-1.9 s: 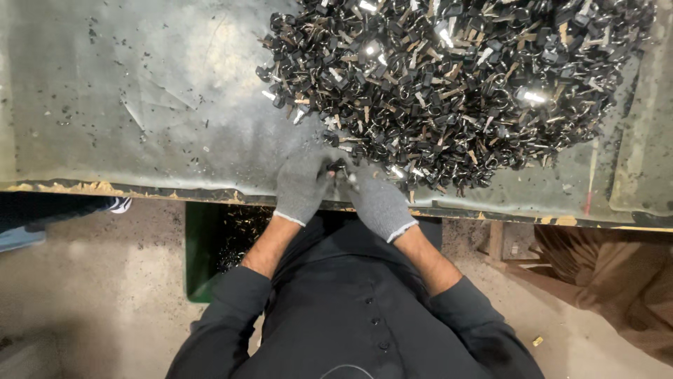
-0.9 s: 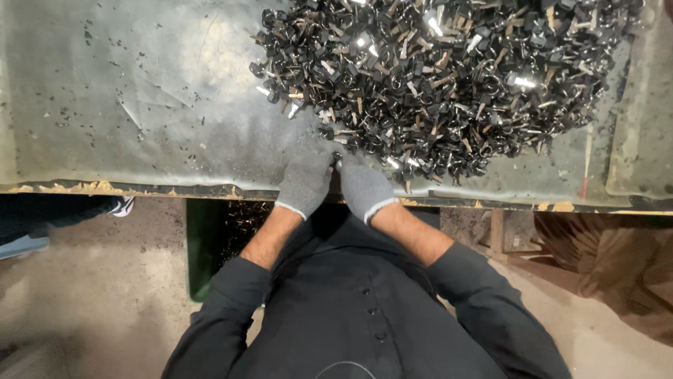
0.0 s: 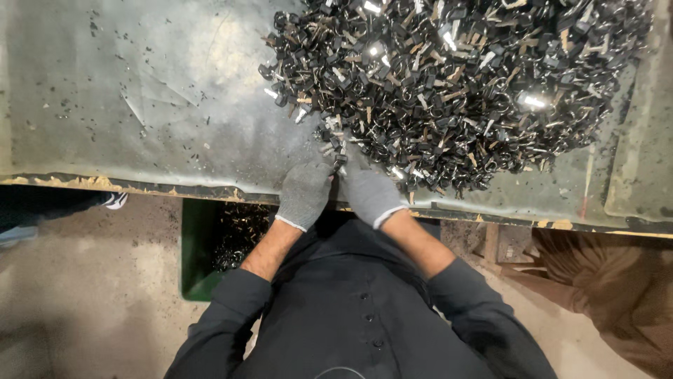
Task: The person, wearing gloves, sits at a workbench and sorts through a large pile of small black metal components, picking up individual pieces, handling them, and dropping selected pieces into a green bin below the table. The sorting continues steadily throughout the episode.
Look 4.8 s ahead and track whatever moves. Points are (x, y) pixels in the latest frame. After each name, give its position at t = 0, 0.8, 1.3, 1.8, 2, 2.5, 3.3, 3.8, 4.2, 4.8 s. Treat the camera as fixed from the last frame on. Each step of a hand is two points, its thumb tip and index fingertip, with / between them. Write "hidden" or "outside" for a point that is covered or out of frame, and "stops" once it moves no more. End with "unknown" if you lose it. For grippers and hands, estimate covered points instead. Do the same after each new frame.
left hand: (332, 178)/(330, 172) (332, 174)/(335, 156) (325, 173)/(326, 170) (321, 173)/(330, 160) (322, 174)/(333, 162) (330, 178)/(322, 179) (327, 180)/(326, 177) (312, 162)/(311, 163) (338, 176)/(341, 158) (334, 176)/(329, 165)
right hand: (348, 184)/(358, 156) (335, 174)/(345, 138) (343, 177)/(346, 158) (334, 184)/(338, 164) (333, 180)/(340, 171) (346, 185)/(352, 178) (343, 190)/(350, 164) (340, 187)/(343, 148) (353, 186)/(357, 171) (347, 178)/(357, 157)

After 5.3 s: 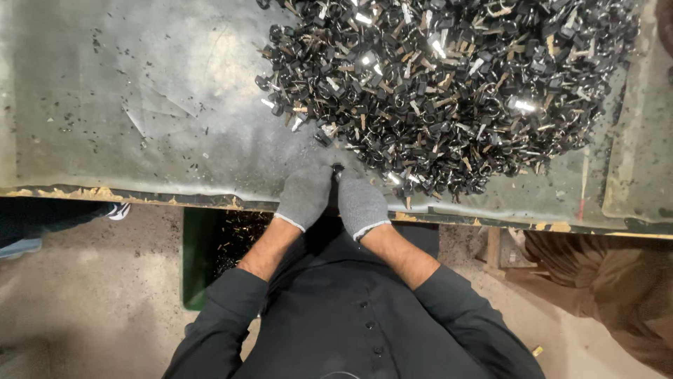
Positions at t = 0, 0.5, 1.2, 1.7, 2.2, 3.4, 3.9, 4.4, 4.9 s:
left hand: (328, 176)/(329, 173) (333, 178)/(333, 173) (328, 185)/(337, 170) (328, 187)/(324, 186) (329, 189)/(325, 188) (326, 186)/(325, 183) (325, 184)/(328, 180) (354, 175)/(347, 160) (327, 179)/(328, 162)
right hand: (340, 198)/(347, 172) (345, 187)/(344, 176) (349, 195)/(348, 187) (343, 193)/(351, 170) (337, 205)/(339, 196) (340, 196)/(347, 177) (343, 191)/(346, 185) (357, 209)/(360, 200) (344, 190)/(353, 158)

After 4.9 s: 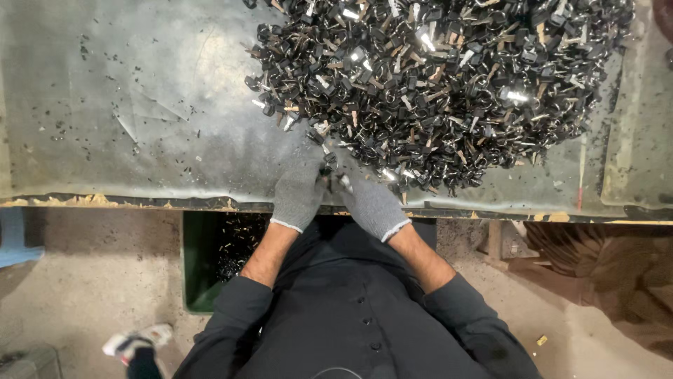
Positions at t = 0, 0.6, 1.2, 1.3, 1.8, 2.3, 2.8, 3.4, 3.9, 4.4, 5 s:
left hand: (323, 178)/(323, 160) (325, 177)/(324, 168) (323, 178)/(327, 157) (324, 178)/(328, 160) (317, 177)/(327, 161) (327, 181)/(320, 177) (319, 185)/(312, 183) (326, 158)/(324, 155) (325, 170)/(318, 160) (321, 168)/(320, 158) (326, 168)/(323, 151)
right hand: (340, 188)/(348, 155) (339, 182)/(337, 143) (340, 183)/(341, 159) (340, 180)/(346, 148) (334, 179)/(336, 162) (346, 189)/(348, 164) (335, 186)/(345, 163) (342, 190)/(344, 149) (339, 187)/(338, 141) (329, 177)/(328, 146) (339, 186)/(341, 147)

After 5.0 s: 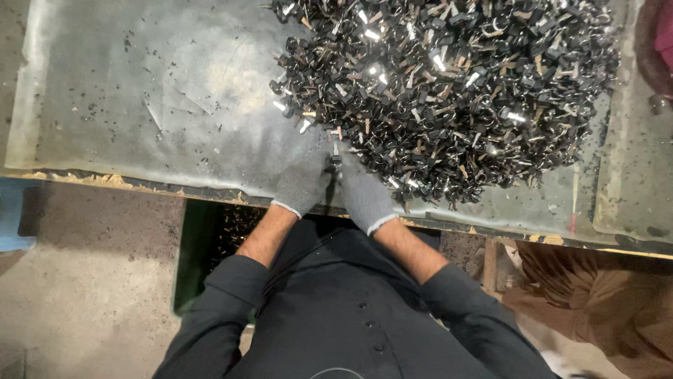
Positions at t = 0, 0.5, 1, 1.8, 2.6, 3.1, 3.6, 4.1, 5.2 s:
black-headed keys on ring: (334, 161) (340, 161) (339, 165) (344, 174) (345, 185) hidden hidden hidden hidden
left hand: (333, 174)/(332, 159) (326, 174)/(343, 148) (325, 177)/(334, 165) (330, 190)/(325, 193) (346, 173)/(359, 157) (326, 187)/(327, 163) (325, 186)/(328, 170) stops
right hand: (344, 193)/(349, 157) (338, 181)/(346, 169) (348, 192)/(348, 176) (348, 195)/(352, 186) (339, 220)/(338, 203) (340, 202)/(347, 165) (337, 195)/(339, 175) (341, 196)/(348, 185) (338, 194)/(343, 172)

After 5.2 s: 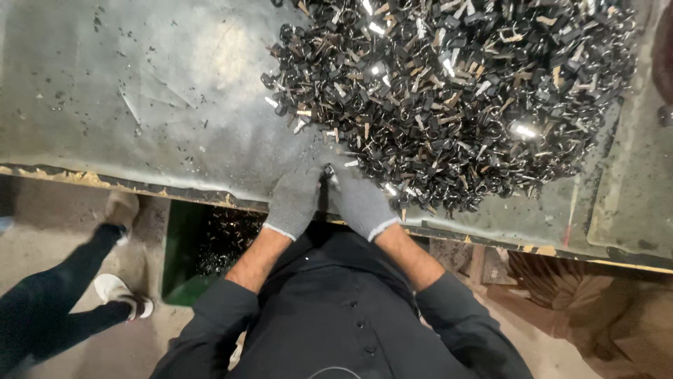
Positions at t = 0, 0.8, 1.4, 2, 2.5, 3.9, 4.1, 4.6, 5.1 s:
black-headed keys on ring: (328, 172) (330, 181) (312, 190) hidden hidden hidden hidden hidden hidden
left hand: (318, 184)/(322, 170) (321, 193)/(315, 193) (307, 201)/(300, 192) (335, 174)/(340, 160) (323, 188)/(323, 178) (327, 183)/(325, 183) (329, 184)/(329, 181) (327, 185)/(328, 178) (323, 185)/(325, 170)
right hand: (332, 194)/(337, 171) (336, 201)/(344, 199) (335, 201)/(343, 179) (338, 216)/(333, 203) (337, 197)/(350, 186) (343, 194)/(352, 179) (347, 190)/(345, 174) (347, 189)/(353, 173) (343, 191)/(353, 180)

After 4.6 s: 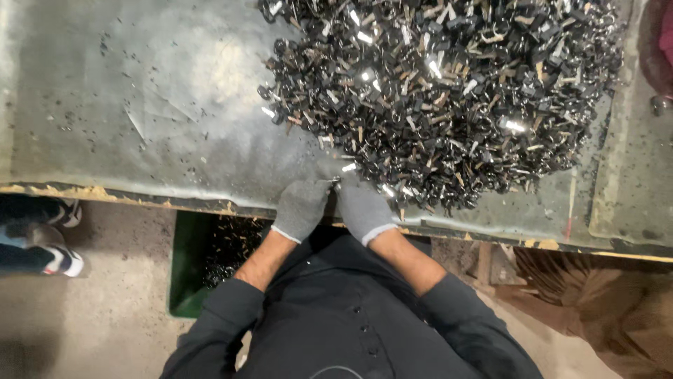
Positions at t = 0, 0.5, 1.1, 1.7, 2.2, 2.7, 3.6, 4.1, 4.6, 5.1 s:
left hand: (327, 190)/(327, 184) (323, 191)/(324, 176) (319, 198)/(321, 189) (326, 197)/(318, 197) (325, 198)/(320, 199) (326, 197)/(322, 198) (330, 194)/(329, 182) (327, 192)/(324, 190) stops
right hand: (347, 193)/(352, 178) (343, 196)/(352, 184) (340, 199)/(348, 174) (345, 201)/(355, 187) (332, 209)/(342, 193) (350, 201)/(354, 176) (347, 214)/(357, 183) (350, 201)/(352, 188) (335, 202)/(341, 175) (340, 200)/(346, 175)

